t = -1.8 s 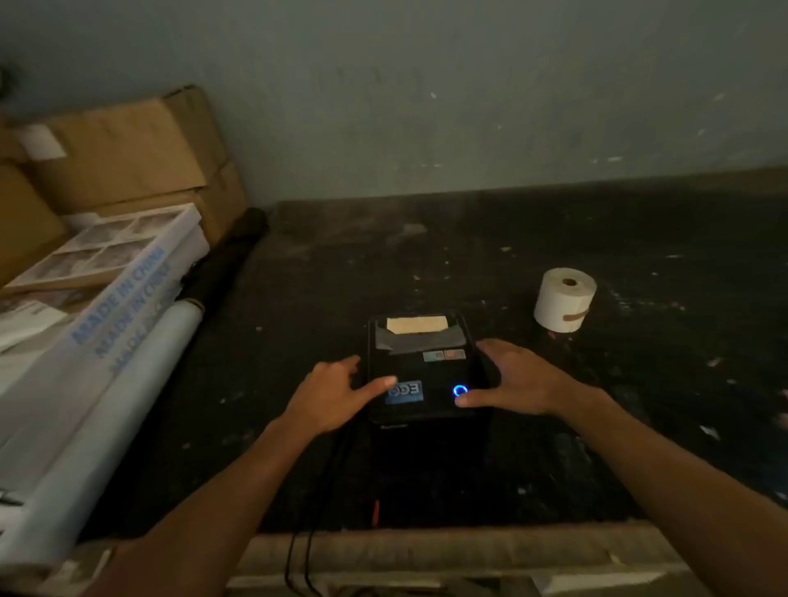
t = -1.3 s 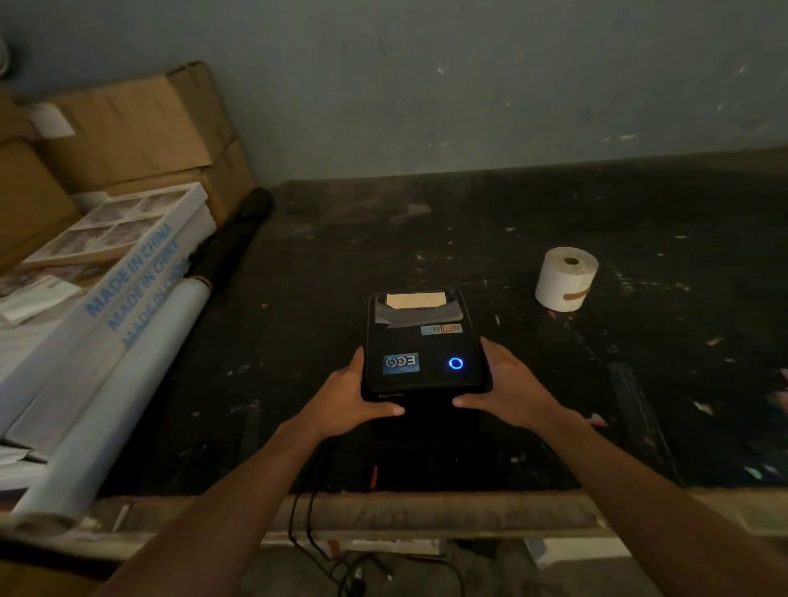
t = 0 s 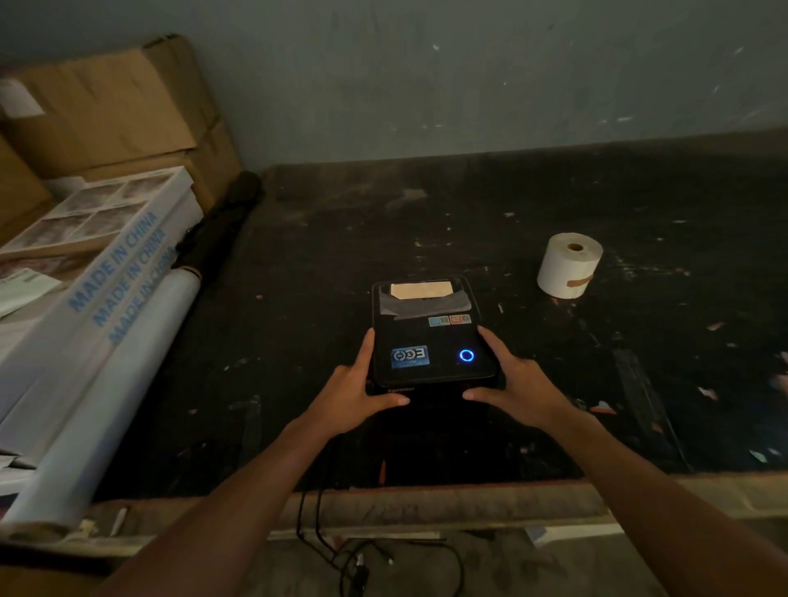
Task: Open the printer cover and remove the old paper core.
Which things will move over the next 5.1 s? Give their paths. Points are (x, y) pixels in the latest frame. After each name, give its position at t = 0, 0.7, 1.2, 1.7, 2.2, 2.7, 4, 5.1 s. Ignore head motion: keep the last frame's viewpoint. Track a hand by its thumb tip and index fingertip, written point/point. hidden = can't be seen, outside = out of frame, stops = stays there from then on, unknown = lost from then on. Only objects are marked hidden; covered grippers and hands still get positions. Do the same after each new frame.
black printer cover: (431, 332) (427, 329) (431, 293) (418, 243) (416, 238) stops
brown cardboard core: hidden hidden hidden (425, 322) (425, 322) (425, 322) (448, 297) (579, 318)
black plastic roll spindle: hidden hidden hidden hidden hidden hidden (414, 305) (542, 321)
black spindle end disc: hidden hidden hidden hidden hidden hidden (486, 283) (611, 302)
left hand: (408, 402)/(368, 325) (408, 392)/(374, 320) (397, 297)/(373, 258) (391, 203)/(358, 185) (386, 190)/(355, 173) (393, 308)/(376, 280) (416, 303)/(405, 260) (544, 316)/(539, 307)
right hand: (463, 395)/(480, 322) (462, 386)/(481, 312) (460, 298)/(501, 247) (442, 197)/(460, 175) (441, 184)/(457, 173) (461, 291)/(482, 272) (479, 298)/(491, 260) (610, 308)/(606, 290)

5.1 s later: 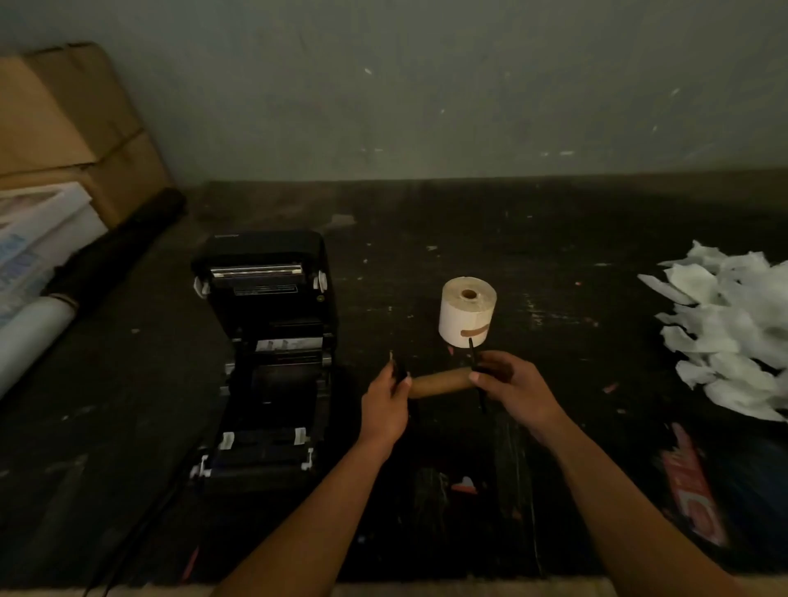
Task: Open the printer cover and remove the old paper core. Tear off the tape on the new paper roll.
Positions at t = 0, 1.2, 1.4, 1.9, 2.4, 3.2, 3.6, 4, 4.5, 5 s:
brown cardboard core: (441, 383) (456, 379) (460, 378) (477, 380) (486, 380) (475, 419) (470, 401) stops
black plastic roll spindle: (404, 384) (420, 382) (424, 381) (427, 383) (425, 387) (425, 388) (427, 389) (457, 377) (470, 437) (469, 425)
black spindle end disc: (474, 367) (493, 366) (498, 369) (516, 373) (523, 373) (512, 409) hidden hidden hidden hidden
left hand: (409, 377)/(409, 365) (429, 373)/(387, 347) (431, 371)/(388, 350) (412, 369)/(376, 364) (390, 381)/(374, 376) (386, 384)/(366, 378) (402, 380)/(381, 376) (420, 373)/(412, 374) (439, 430)/(432, 424) (442, 409)/(422, 396)
right hand: (471, 375)/(472, 352) (490, 372)/(490, 346) (494, 372)/(495, 349) (514, 375)/(514, 353) (523, 370)/(523, 354) (508, 405)/(517, 392) (501, 374)/(506, 364) (487, 375)/(487, 356) (501, 442)/(503, 431) (511, 416)/(518, 406)

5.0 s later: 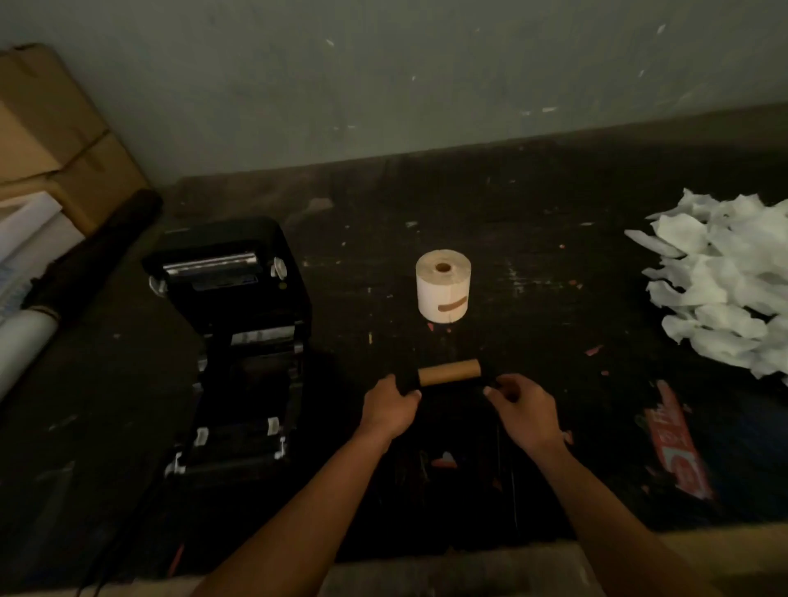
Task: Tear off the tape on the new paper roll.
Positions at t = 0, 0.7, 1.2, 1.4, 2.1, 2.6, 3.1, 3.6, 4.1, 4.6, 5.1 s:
white paper roll: (443, 286) (440, 284) (443, 277) (443, 271) (422, 304) (398, 297) (409, 312) (427, 303) (422, 302) (434, 306) (431, 285)
brown tape strip: (453, 304) (450, 297) (448, 293) (446, 285) (424, 319) (407, 313) (417, 327) (440, 317) (436, 319) (446, 305) (439, 285)
left hand: (418, 388)/(401, 376) (408, 271)/(416, 281) (427, 256)/(402, 256) (431, 247)/(407, 255) (417, 280)/(366, 261) (389, 269)/(349, 254) (404, 283)/(360, 265) (429, 275)/(376, 262) (417, 270)/(369, 271) (433, 286)/(407, 274) (433, 280)/(397, 248)
right hand: (488, 388)/(496, 378) (426, 295)/(429, 254) (445, 252)/(466, 236) (457, 243)/(475, 237) (431, 281)/(431, 245) (409, 301)/(405, 283) (415, 310)/(413, 299) (437, 299)/(435, 299) (439, 305)/(436, 308) (439, 283)/(438, 284) (434, 267)/(429, 250)

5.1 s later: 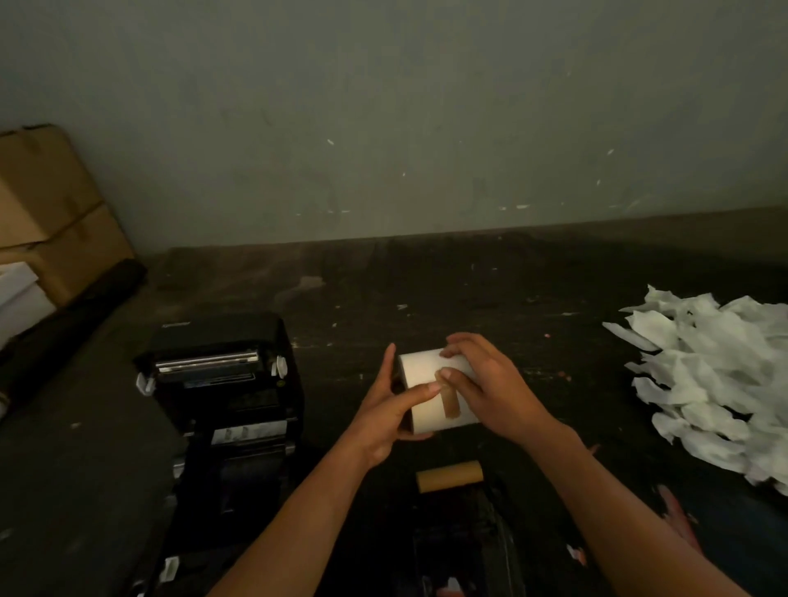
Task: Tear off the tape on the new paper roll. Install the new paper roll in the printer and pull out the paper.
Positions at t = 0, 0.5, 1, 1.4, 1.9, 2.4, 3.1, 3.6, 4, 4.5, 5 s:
white paper roll: (437, 389) (433, 381) (437, 377) (422, 387) (388, 419) (407, 403) (422, 402) (444, 345) (435, 353) (420, 400) (420, 430)
brown tape strip: (449, 395) (441, 385) (447, 382) (499, 384) (511, 461) stops
left hand: (443, 389)/(399, 345) (437, 377)/(396, 341) (438, 373)/(396, 340) (418, 387)/(374, 351) (384, 420)/(337, 384) (403, 405)/(359, 363) (427, 368)/(387, 318) (438, 350)/(390, 329) (422, 347)/(380, 328) (396, 388)/(370, 344) (406, 408)/(407, 395)
right hand: (442, 372)/(436, 354) (440, 365)/(435, 365) (452, 365)/(445, 365) (507, 367)/(501, 364) (506, 448)/(504, 442) (477, 380)/(490, 358) (415, 422)/(437, 335) (440, 348)/(448, 347) (457, 343)/(459, 339) (436, 381)/(479, 358) (433, 421)/(476, 398)

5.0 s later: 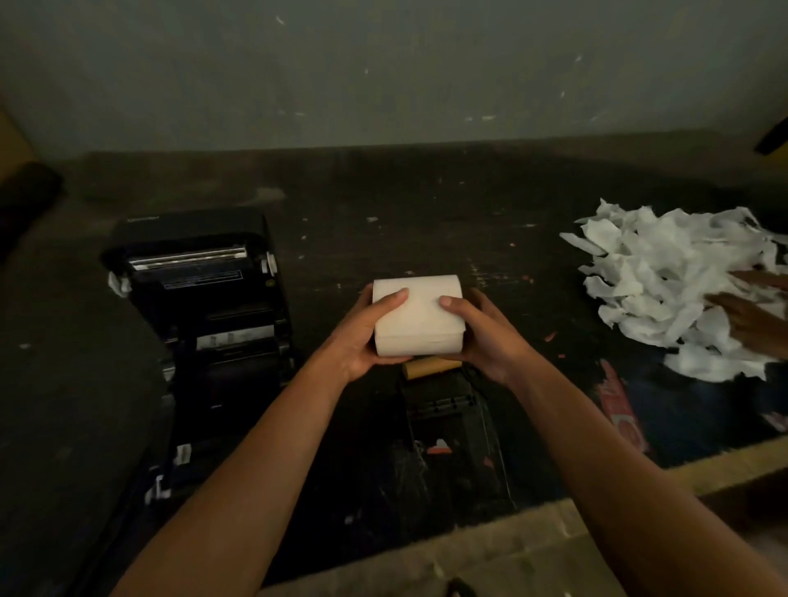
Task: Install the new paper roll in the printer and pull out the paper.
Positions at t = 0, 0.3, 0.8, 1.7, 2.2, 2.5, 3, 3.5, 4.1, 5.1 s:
black plastic roll spindle: hidden hidden hidden hidden (493, 224) (512, 214) (503, 219) (498, 226) (491, 241) hidden
white paper roll: (419, 316) (396, 320) (347, 346) (352, 337) (392, 251) (410, 240) (405, 241) (418, 241) (432, 244) (476, 259)
left hand: (412, 292)/(403, 288) (393, 304)/(375, 286) (341, 343)/(285, 304) (350, 336)/(286, 295) (389, 250)/(331, 210) (399, 237)/(349, 196) (396, 238)/(346, 198) (415, 240)/(359, 194) (426, 242)/(379, 196) (476, 268)/(405, 204)
right hand: (438, 302)/(463, 291) (453, 313)/(464, 291) (413, 415)/(369, 402) (401, 370)/(388, 348) (535, 202)/(554, 190) (556, 194)/(612, 166) (543, 201)/(616, 168) (517, 214)/(583, 178) (486, 223)/(512, 183) (506, 248)/(523, 196)

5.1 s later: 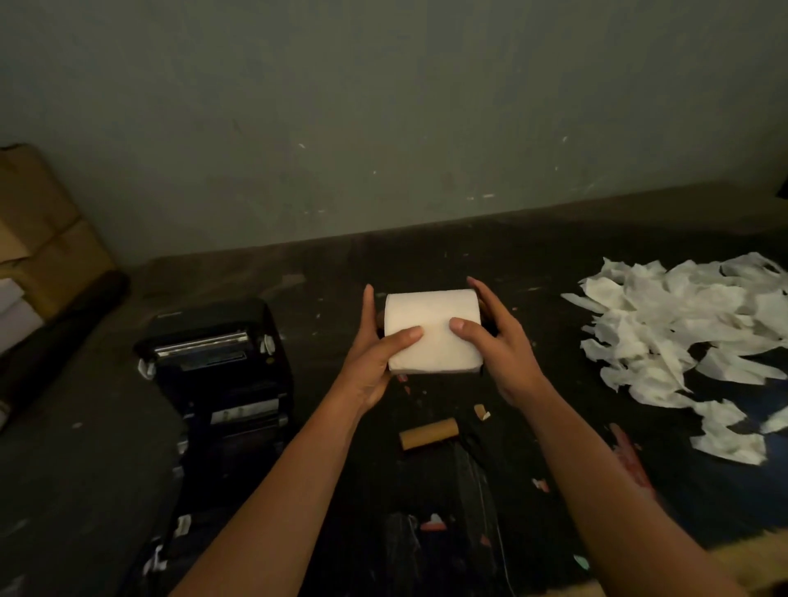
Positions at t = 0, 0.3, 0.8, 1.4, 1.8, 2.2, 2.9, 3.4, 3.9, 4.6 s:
black spindle end disc: hidden hidden hidden hidden (476, 460) (421, 425) (349, 383) (339, 373) (334, 371) (303, 362)
white paper roll: (432, 331) (459, 350) (514, 382) (549, 394) (532, 408) (494, 414) (402, 380) (384, 367) (379, 363) (355, 354)
left hand: (427, 340)/(376, 286) (390, 339)/(357, 333) (479, 465)/(460, 413) (475, 454)/(467, 418) (473, 474)/(468, 413) (423, 436)/(378, 394) (351, 403)/(330, 361) (336, 391)/(314, 347) (338, 383)/(314, 338) (327, 345)/(284, 313)
right hand: (449, 321)/(467, 274) (476, 337)/(488, 300) (532, 368)/(541, 339) (568, 381)/(575, 353) (550, 393)/(557, 363) (509, 397)/(516, 363) (411, 363)/(423, 328) (395, 350)/(404, 314) (391, 348)/(399, 308) (366, 344)/(378, 294)

